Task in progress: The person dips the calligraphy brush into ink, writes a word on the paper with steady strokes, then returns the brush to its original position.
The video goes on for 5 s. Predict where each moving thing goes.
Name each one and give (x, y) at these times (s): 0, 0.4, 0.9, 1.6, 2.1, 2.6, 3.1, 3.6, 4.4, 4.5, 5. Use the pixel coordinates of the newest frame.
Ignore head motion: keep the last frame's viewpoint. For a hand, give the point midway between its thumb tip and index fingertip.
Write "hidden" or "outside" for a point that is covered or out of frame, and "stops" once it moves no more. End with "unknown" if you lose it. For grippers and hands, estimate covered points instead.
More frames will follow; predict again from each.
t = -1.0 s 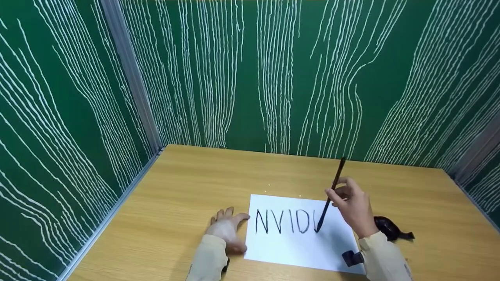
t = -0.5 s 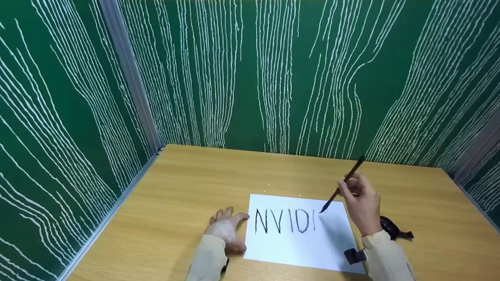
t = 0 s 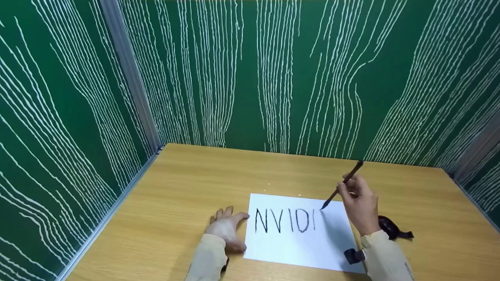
dark calligraphy brush: (342, 185) (341, 186) (339, 187) (339, 193) (351, 185) (351, 184) (348, 186) (346, 188) (349, 193) (350, 194) (354, 189)
right hand: (351, 180) (349, 181) (349, 182) (348, 183) (361, 178) (361, 177) (357, 179) (355, 181) (356, 183) (356, 184) (361, 181)

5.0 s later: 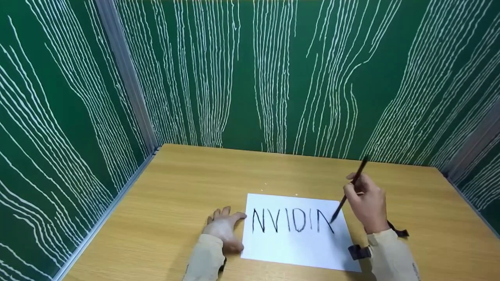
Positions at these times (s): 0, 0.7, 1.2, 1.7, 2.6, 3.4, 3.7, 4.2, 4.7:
dark calligraphy brush: (349, 189) (342, 191) (343, 191) (347, 191) (347, 190) (369, 183) (373, 180) (386, 187) hidden
right hand: (357, 181) (351, 181) (350, 182) (355, 182) (360, 180) (386, 166) (390, 161) (397, 166) unknown

